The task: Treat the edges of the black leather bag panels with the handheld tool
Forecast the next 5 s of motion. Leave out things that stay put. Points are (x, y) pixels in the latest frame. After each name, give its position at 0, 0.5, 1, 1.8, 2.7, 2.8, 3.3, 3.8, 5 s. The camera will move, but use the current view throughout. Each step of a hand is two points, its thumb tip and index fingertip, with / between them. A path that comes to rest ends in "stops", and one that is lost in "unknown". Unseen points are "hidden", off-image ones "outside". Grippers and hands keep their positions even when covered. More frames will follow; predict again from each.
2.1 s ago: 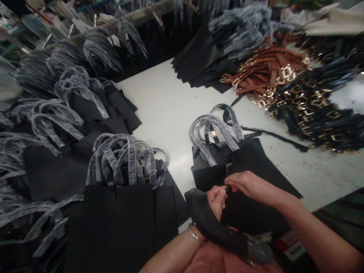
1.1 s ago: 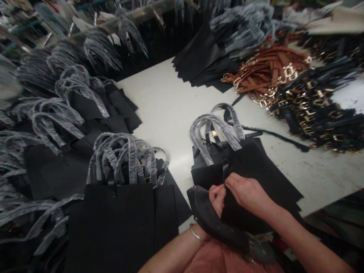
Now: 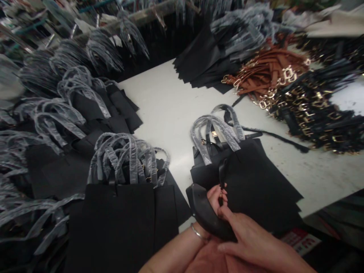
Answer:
black hose nozzle tool: (209, 217) (260, 203) (249, 206) (284, 197) (275, 193) (274, 193) (270, 191) (262, 179) (285, 191)
black leather panel with wrapped handle: (239, 193) (236, 197) (236, 196) (246, 195) outside (300, 215) (242, 193) stops
left hand: (221, 184)/(224, 186) (231, 189)/(223, 184) (226, 186)/(220, 181) (226, 163)/(227, 152) (250, 144)/(245, 164) (233, 145)/(229, 157) (233, 190)/(237, 182) (235, 193)/(237, 183) (235, 193)/(238, 183)
right hand: (225, 243)/(216, 218) (272, 221)/(257, 202) (259, 215)/(247, 201) (282, 198)/(277, 195) unknown

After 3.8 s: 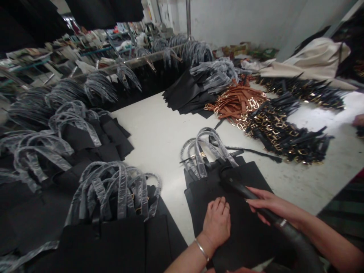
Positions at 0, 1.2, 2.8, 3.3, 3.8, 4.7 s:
black hose nozzle tool: (250, 197) (272, 207) hidden hidden (254, 199) (222, 198)
black leather panel with wrapped handle: (234, 216) (234, 216) (234, 216) (219, 223) (104, 271) outside
left hand: (229, 215)/(230, 204) (229, 216)/(231, 204) (208, 181)/(198, 178) (197, 195)/(188, 207) (28, 256)/(16, 271) (215, 226)/(216, 211)
right hand: (247, 201)/(241, 188) (264, 202)/(259, 197) unknown

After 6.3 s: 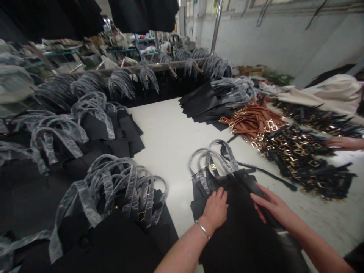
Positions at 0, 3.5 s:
left hand: (227, 204)/(227, 193) (224, 245)/(230, 235)

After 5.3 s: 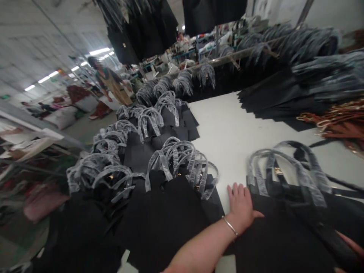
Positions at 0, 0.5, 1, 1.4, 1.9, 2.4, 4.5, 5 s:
black hose nozzle tool: hidden hidden outside (339, 247) (327, 240) (331, 235) hidden hidden
black leather panel with wrapped handle: (284, 239) (273, 212) (178, 203) (172, 208) stops
black leather panel with handle and gold buckle: hidden hidden (315, 259) (315, 259) (315, 259) (315, 259) (304, 231) (314, 254)
left hand: (267, 215)/(251, 192) (277, 225)/(269, 207) (161, 175)/(154, 172) (274, 249)/(282, 235) (271, 234)/(272, 219) (275, 233)/(268, 199) (301, 218)/(291, 210) unknown

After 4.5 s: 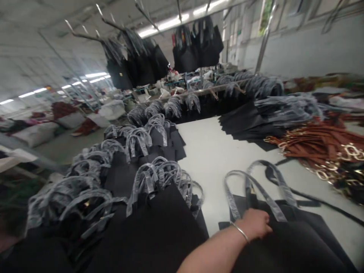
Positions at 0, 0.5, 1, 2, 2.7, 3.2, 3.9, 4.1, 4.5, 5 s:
black hose nozzle tool: hidden hidden outside outside outside (261, 270) outside outside (287, 255) (278, 242)
black leather panel with handle and gold buckle: (279, 249) outside outside outside outside outside outside outside outside outside

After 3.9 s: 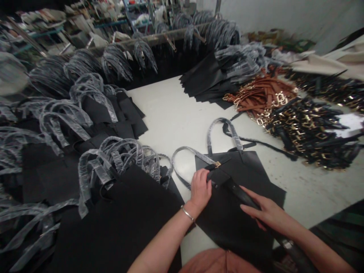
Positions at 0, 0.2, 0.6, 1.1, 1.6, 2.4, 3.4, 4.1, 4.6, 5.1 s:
black hose nozzle tool: (246, 198) (243, 200) (239, 189) (234, 183) (238, 186) (245, 193) (246, 188) (248, 192) (259, 197) (272, 201)
black leather panel with handle and gold buckle: (236, 209) (238, 209) (237, 211) (236, 211) (238, 213) (239, 214) (239, 216) (239, 216) (245, 211) (209, 208)
left hand: (210, 182)/(212, 175) (209, 169)/(214, 166) (212, 172)/(219, 170) (215, 177)/(222, 172) (217, 177)/(221, 171) (221, 183)/(222, 176) (227, 209)/(230, 202) (190, 181)/(188, 169) (180, 173)/(182, 168) unknown
right hand: (241, 203)/(240, 187) (240, 206)/(238, 188) (237, 195)/(234, 178) (232, 187)/(231, 171) (232, 192)/(231, 175) (245, 200)/(242, 181) (241, 194)/(239, 179) (245, 200)/(245, 184) unknown

